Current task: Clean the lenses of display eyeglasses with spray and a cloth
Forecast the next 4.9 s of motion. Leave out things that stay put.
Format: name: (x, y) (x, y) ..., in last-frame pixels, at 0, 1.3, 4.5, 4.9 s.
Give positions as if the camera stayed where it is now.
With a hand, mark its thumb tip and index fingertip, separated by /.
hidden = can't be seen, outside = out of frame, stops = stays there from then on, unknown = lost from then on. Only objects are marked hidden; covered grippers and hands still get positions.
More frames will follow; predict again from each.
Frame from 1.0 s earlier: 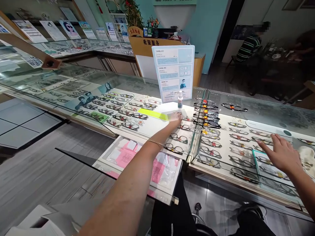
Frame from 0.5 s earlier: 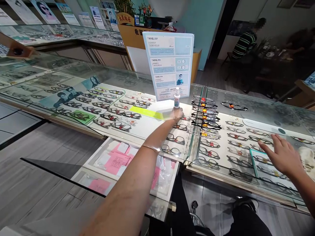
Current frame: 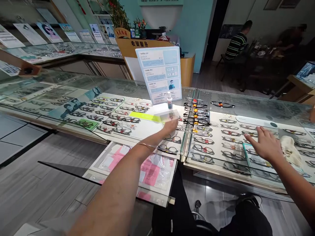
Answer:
left hand: (180, 128)/(179, 124) (229, 110)/(225, 109) (184, 137)/(184, 136) (168, 181)/(166, 184)

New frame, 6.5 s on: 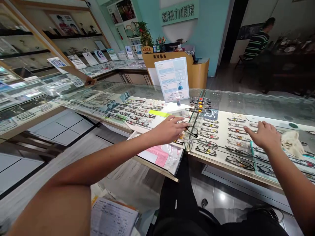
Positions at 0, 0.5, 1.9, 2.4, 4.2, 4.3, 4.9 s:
black round eyeglasses with yellow tag: (190, 130) hidden (162, 123) stops

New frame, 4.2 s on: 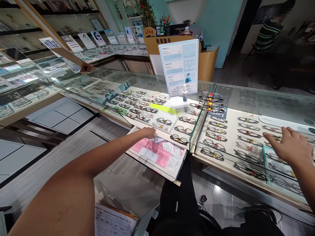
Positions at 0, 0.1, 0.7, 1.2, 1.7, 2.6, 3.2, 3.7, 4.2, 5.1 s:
dark eyeglasses with orange tag: (211, 104) (211, 104) (211, 105) (200, 116) (167, 145) (165, 129) (165, 121) stops

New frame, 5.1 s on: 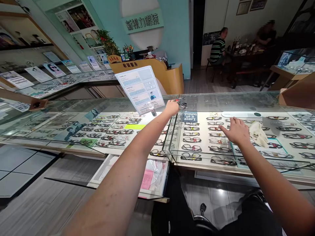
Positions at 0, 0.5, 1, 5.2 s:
black eyeglasses with orange tag: (179, 105) (169, 133) hidden (149, 121)
left hand: (178, 108)/(177, 110) (158, 137)/(167, 136) unknown
right hand: (221, 124)/(231, 118) (221, 124)/(231, 118) (200, 130)/(204, 121) (180, 131)/(183, 123)

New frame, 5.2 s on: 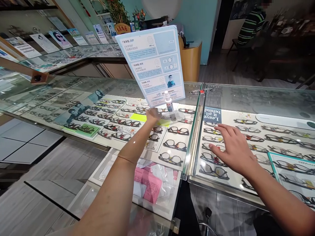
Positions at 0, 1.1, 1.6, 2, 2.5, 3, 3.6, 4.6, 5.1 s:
thin-framed eyeglasses with red tag: (202, 91) (202, 91) (202, 91) (202, 91) (203, 88) (205, 95) (164, 187) hidden hidden
right hand: (211, 143)/(214, 129) (211, 142)/(214, 129) (212, 142)/(215, 129) (214, 141)/(215, 129) (227, 132)/(229, 126) (226, 133)/(227, 126) stops

